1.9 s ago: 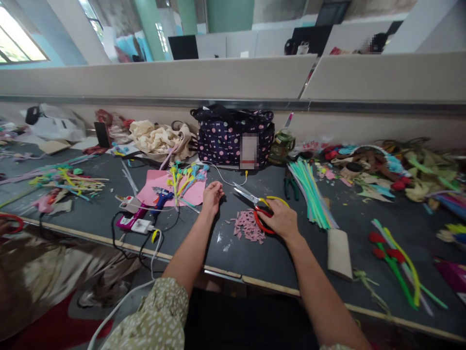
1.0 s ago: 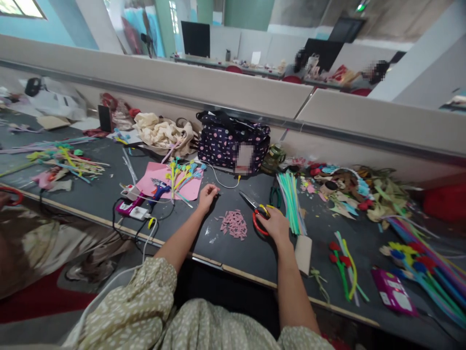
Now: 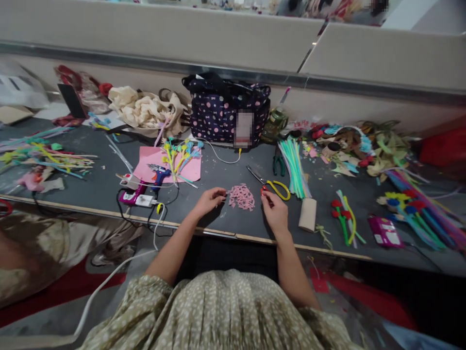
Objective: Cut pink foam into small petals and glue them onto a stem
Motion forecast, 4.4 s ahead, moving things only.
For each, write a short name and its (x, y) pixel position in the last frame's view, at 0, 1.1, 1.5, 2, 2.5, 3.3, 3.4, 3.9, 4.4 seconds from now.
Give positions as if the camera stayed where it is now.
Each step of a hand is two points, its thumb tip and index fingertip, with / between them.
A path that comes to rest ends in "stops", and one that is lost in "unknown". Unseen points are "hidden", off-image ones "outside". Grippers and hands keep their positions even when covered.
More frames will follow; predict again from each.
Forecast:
short pink pipe cleaner piece: (224, 196) (223, 195) (223, 195) (223, 196) (225, 194) (208, 178) (207, 176) hidden hidden
left hand: (223, 199)/(225, 193) (218, 198)/(221, 195) (218, 197)/(220, 194) (218, 196)/(220, 193) (220, 196)/(223, 194) (211, 179)/(210, 172) (211, 175)/(209, 167) (217, 174)/(219, 165) (215, 175)/(218, 165)
right hand: (265, 198)/(262, 194) (263, 210)/(262, 213) (263, 208)/(262, 212) (264, 208)/(262, 212) (264, 210)/(262, 213) (286, 189)/(284, 186) (298, 186)/(296, 183) (306, 188)/(306, 189) (305, 191)/(307, 194)

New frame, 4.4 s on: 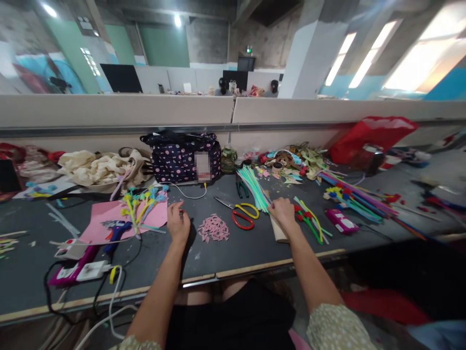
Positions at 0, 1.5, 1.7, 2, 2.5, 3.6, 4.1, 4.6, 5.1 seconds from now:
long pink pipe cleaner: hidden (260, 189) (259, 193) (263, 208) (262, 246) (227, 245) (206, 308) (222, 299) (229, 305)
left hand: (183, 213)/(184, 202) (265, 203)/(264, 203) (265, 210)/(263, 209) (267, 228)/(265, 225) (256, 281)/(256, 272) (224, 276)/(222, 266) (223, 282)/(228, 276) (232, 297)/(232, 288) (235, 309)/(234, 302)
right hand: (270, 206)/(273, 208) (258, 204)/(256, 201) (256, 205)/(255, 203) (257, 204)/(255, 202) (259, 202)/(258, 201) (225, 262)/(222, 257) (232, 266)/(224, 261) (237, 268)/(227, 256) (238, 286)/(229, 283)

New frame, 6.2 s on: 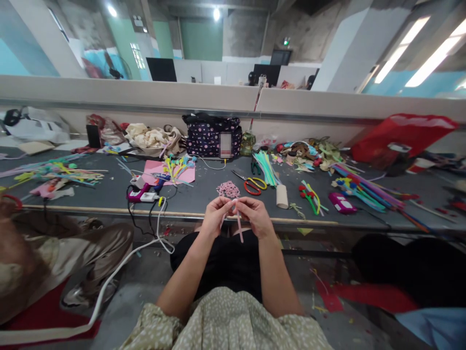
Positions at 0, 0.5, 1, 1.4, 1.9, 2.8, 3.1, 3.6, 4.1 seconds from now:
long pink pipe cleaner: (236, 205) (227, 211) (230, 204) (229, 215) (227, 216) (223, 203) (228, 206) (236, 193) (237, 198)

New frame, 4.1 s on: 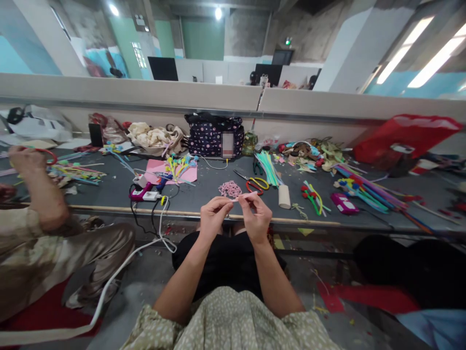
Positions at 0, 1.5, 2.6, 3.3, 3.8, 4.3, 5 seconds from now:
long pink pipe cleaner: (240, 197) (223, 208) (230, 204) (231, 206) (230, 206) (235, 213) (227, 225)
right hand: (242, 200)/(240, 202) (227, 214)/(226, 214) (234, 199)/(235, 194) (232, 207)/(229, 205) (237, 213)/(232, 208) (235, 210)/(236, 214) (237, 212)/(236, 212)

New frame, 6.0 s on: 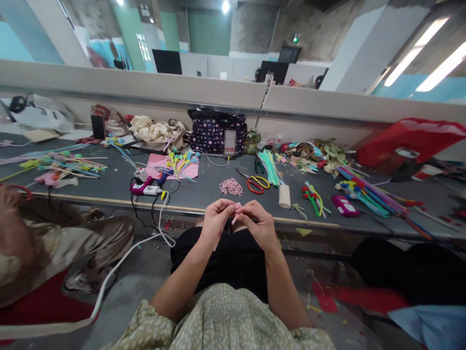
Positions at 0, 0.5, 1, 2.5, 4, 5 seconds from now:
long pink pipe cleaner: (234, 209) (238, 210) (239, 209) (241, 210) (228, 236) (230, 229)
left hand: (237, 206)/(235, 205) (241, 206)/(240, 207) (241, 207)/(239, 207) (244, 213)/(241, 212) (245, 216)/(243, 214) (241, 211)/(240, 207)
right hand: (239, 216)/(237, 213) (248, 210)/(246, 211) (244, 215)/(242, 214) (241, 211)/(245, 211) (243, 211)/(243, 210) (246, 211)/(243, 208)

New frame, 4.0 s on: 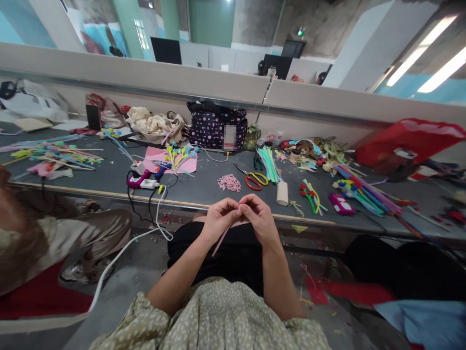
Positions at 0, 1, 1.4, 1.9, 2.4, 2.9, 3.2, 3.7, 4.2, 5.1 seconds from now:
long pink pipe cleaner: (225, 231) (228, 225) (225, 218) (224, 215) (232, 204) (232, 204) (228, 207) (239, 219) (243, 222) (240, 224)
left hand: (243, 211)/(241, 209) (239, 206)/(238, 203) (234, 198)/(233, 197) (234, 197)/(234, 196) (229, 193)/(228, 192) (234, 200)/(233, 195) (234, 199)/(233, 193) (232, 199)/(231, 200) (232, 199)/(233, 202) (232, 199)/(232, 205)
right hand: (241, 206)/(241, 206) (244, 207)/(241, 204) (242, 202)/(240, 197) (234, 202)/(231, 202) (235, 205)/(235, 209) (239, 203)/(240, 208) (242, 203)/(243, 209) (238, 204)/(239, 204) (238, 205)/(237, 206) (243, 203)/(243, 206)

